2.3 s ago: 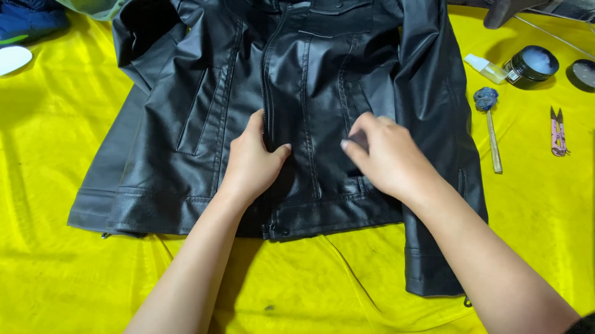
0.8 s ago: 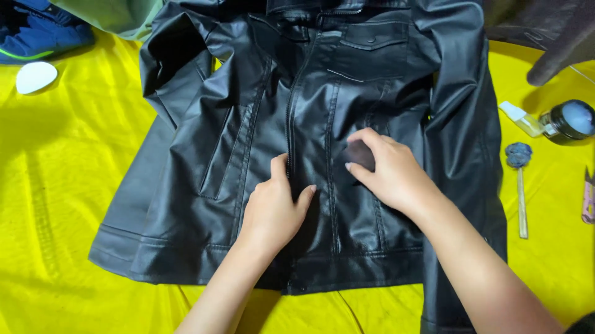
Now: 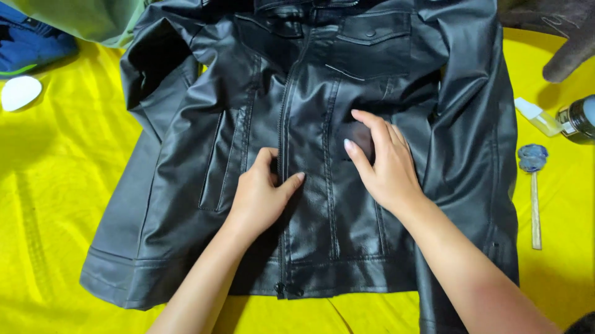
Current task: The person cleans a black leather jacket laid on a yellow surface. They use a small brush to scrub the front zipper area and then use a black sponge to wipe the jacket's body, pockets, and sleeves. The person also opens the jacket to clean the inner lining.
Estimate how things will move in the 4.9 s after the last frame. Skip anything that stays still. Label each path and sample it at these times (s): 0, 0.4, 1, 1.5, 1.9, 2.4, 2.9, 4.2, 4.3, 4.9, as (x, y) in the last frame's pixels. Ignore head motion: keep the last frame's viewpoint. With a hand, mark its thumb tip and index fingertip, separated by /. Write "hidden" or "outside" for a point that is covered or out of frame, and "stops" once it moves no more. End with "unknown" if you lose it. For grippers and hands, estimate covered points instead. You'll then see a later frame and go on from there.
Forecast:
black leather jacket: (296, 144) (296, 145) (292, 145) (293, 144) (294, 144) (294, 144) (293, 145) (309, 144) (314, 142) (327, 138)
black sponge: (357, 141) (346, 200) (365, 180) (348, 229) (371, 245) (370, 223) (385, 263) (424, 238) (402, 266) (514, 258)
left hand: (301, 177)/(285, 160) (301, 172)/(285, 157) (302, 170)/(290, 164) (300, 170)/(291, 160) (300, 171)/(288, 164) (300, 171)/(289, 162) (297, 171)/(287, 164) (370, 205)/(362, 210) (337, 118)/(331, 137) (474, 4)/outside
right hand: (348, 144)/(355, 112) (336, 194)/(335, 177) (348, 200)/(350, 189) (346, 228)/(340, 217) (359, 265)/(358, 253) (370, 227)/(373, 213) (372, 294)/(366, 280) (418, 250)/(426, 230) (401, 271)/(413, 238) (514, 275)/(495, 240)

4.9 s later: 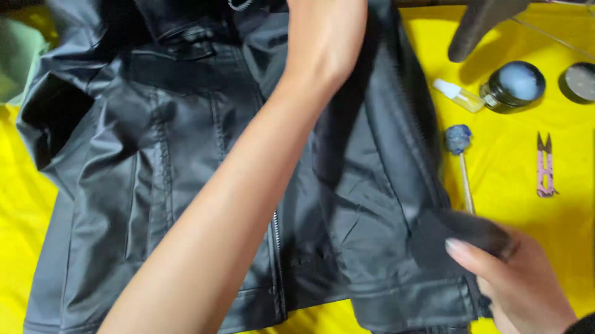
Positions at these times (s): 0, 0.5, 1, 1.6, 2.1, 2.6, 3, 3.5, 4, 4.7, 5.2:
black leather jacket: (251, 158) (254, 161) (243, 161) (249, 161) (253, 149) (247, 155) (241, 155) (229, 151) (237, 154) (237, 155) (242, 150)
black sponge: (460, 239) (466, 240) (257, 333) (332, 309) (407, 163) (423, 159) (327, 183) (311, 187) (314, 100) (280, 125) (296, 129)
left hand: outside (303, 76)/(290, 78) (243, 117)/(230, 113) (204, 12)/(219, 23) (232, 48)/(214, 8) (232, 163)/(209, 120) (177, 129)/(128, 112) (163, 130)/(126, 84) (279, 188)/(247, 138) (257, 171)/(226, 136) (249, 168)/(221, 143)
right hand: (460, 258)/(443, 224) (435, 246)/(444, 221) (270, 333)/(257, 330) (315, 332)/(305, 285) (396, 159)/(393, 152) (409, 163)/(405, 157) (321, 198)/(321, 170) (302, 196)/(301, 158) (298, 105)/(293, 97) (265, 141)/(265, 113) (286, 129)/(286, 112)

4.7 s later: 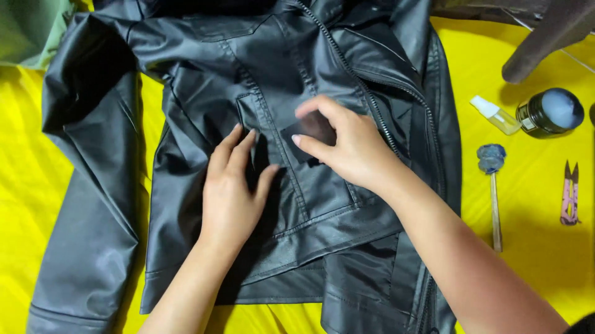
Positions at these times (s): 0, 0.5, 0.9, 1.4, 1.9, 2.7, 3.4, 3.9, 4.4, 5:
black sponge: (316, 128) (330, 133) (335, 133) (308, 132) (276, 190) (267, 156) (283, 172) (276, 168) (265, 87) (277, 206)
left hand: (283, 172)/(256, 132) (273, 167)/(247, 137) (269, 136)/(248, 138) (202, 127)/(265, 131) (191, 130)/(262, 128) (202, 135)/(271, 133) (201, 129)/(280, 140) (275, 168)/(282, 144) (231, 137)/(276, 137) (208, 137)/(273, 140)
right hand: (299, 143)/(301, 113) (320, 132)/(321, 114) (329, 127)/(326, 114) (299, 153)/(311, 104) (281, 209)/(269, 174) (272, 180)/(262, 149) (284, 202)/(280, 146) (281, 195)/(272, 138) (271, 109)/(267, 70) (286, 208)/(273, 194)

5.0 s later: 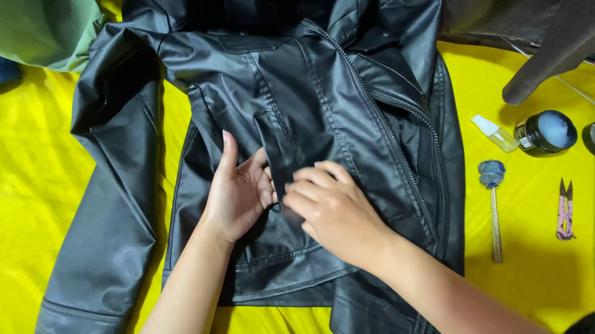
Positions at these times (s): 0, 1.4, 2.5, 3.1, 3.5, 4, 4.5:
black sponge: (291, 210) hidden (277, 165) (303, 195) (284, 107) (299, 213) (295, 221)
left hand: (227, 142)/(286, 148) (229, 140)/(282, 134) (230, 142)/(284, 139) (228, 141)/(283, 136) (232, 138)/(283, 134) (277, 165)/(272, 133) (271, 164)/(280, 139)
right hand: (298, 212)/(288, 198) (285, 202)/(288, 205) (287, 166)/(277, 159) (313, 201)/(302, 186) (291, 125)/(281, 111) (307, 211)/(298, 203) (303, 229)/(292, 222)

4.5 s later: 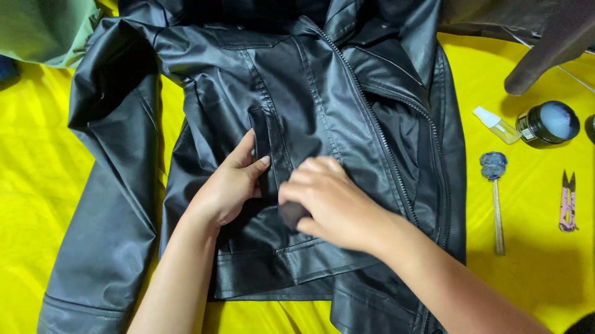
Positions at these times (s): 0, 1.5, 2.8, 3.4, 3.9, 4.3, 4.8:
black sponge: (294, 214) (283, 168) (259, 153) (239, 174) (252, 223) (220, 127) (213, 189)
left hand: (269, 157)/(278, 132) (223, 127)/(269, 125) (220, 152)/(184, 145) (196, 145)/(187, 137) (205, 168)/(184, 139) (199, 175)/(184, 135) (191, 168)/(167, 113)
right hand: (302, 222)/(291, 215) (279, 185)/(268, 160) (253, 167)/(256, 129) (249, 183)/(230, 157) (256, 240)/(244, 226) (223, 147)/(210, 128) (230, 192)/(207, 176)

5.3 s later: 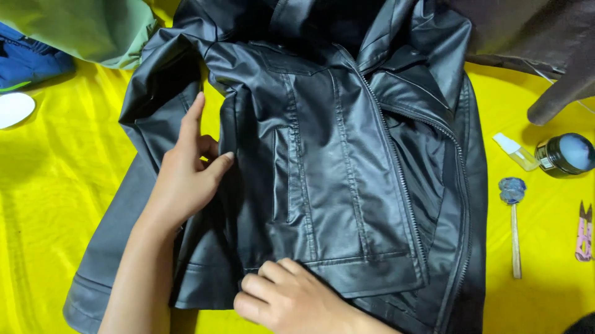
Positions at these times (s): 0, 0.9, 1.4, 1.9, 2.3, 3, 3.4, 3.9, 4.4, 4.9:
black sponge: (250, 209) (257, 247) (260, 149) (268, 273) (268, 278) (264, 138) (251, 148) (257, 258) (256, 157) (259, 223)
left hand: (228, 159)/(203, 95) (222, 219)/(219, 131) (223, 218)/(237, 133) (223, 211)/(233, 144) (227, 215)/(238, 142) (223, 219)/(237, 145) (222, 219)/(233, 147) (222, 221)/(234, 147) (219, 222)/(225, 137) (221, 221)/(228, 136)
right hand: (248, 300)/(249, 299) (250, 269)/(243, 235) (265, 160)/(263, 136) (286, 276)/(257, 264) (263, 297)/(259, 270) (255, 154)/(260, 134) (256, 161)/(251, 139) (268, 266)/(248, 246) (249, 176)/(250, 153) (280, 217)/(264, 211)

